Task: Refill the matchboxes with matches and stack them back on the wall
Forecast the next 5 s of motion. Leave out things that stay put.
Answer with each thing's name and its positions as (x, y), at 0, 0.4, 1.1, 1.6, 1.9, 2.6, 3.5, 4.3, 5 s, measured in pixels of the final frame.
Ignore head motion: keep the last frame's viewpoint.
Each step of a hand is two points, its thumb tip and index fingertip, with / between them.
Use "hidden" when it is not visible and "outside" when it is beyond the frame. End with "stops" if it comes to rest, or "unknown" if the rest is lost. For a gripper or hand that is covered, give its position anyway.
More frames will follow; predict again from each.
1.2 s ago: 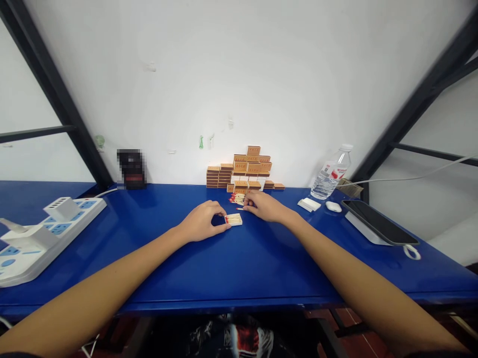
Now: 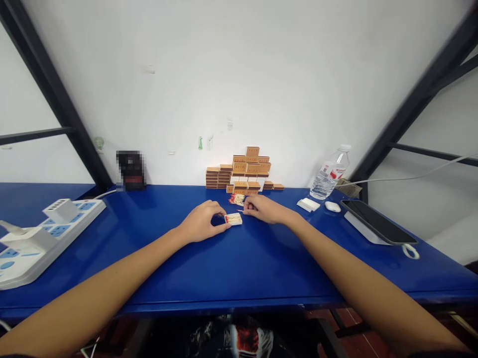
white matchbox tray with matches: (234, 219) (233, 219) (233, 220) (234, 218) (234, 219) (232, 212) (232, 217) (232, 217) (229, 205)
brown matchbox sleeve: (279, 187) (279, 187) (279, 187) (279, 187) (279, 187) (280, 188) (246, 206) (247, 205) (241, 200)
red-tipped wooden match: (240, 210) (232, 215) (232, 216) hidden hidden hidden hidden hidden hidden
left hand: (231, 226)/(228, 220) (230, 226)/(227, 220) (230, 226)/(227, 220) (231, 225)/(229, 218) (230, 225)/(228, 218) (228, 219)/(226, 213) (230, 223)/(226, 217) (229, 223)/(226, 218) (226, 211)/(224, 205)
right hand: (244, 211)/(247, 211) (239, 217)/(240, 219) (237, 219)/(240, 221) (289, 188)/(291, 189) (280, 184)/(286, 188) (279, 189)/(284, 194) (243, 196)/(255, 205) (243, 197)/(257, 205) (241, 195)/(245, 199)

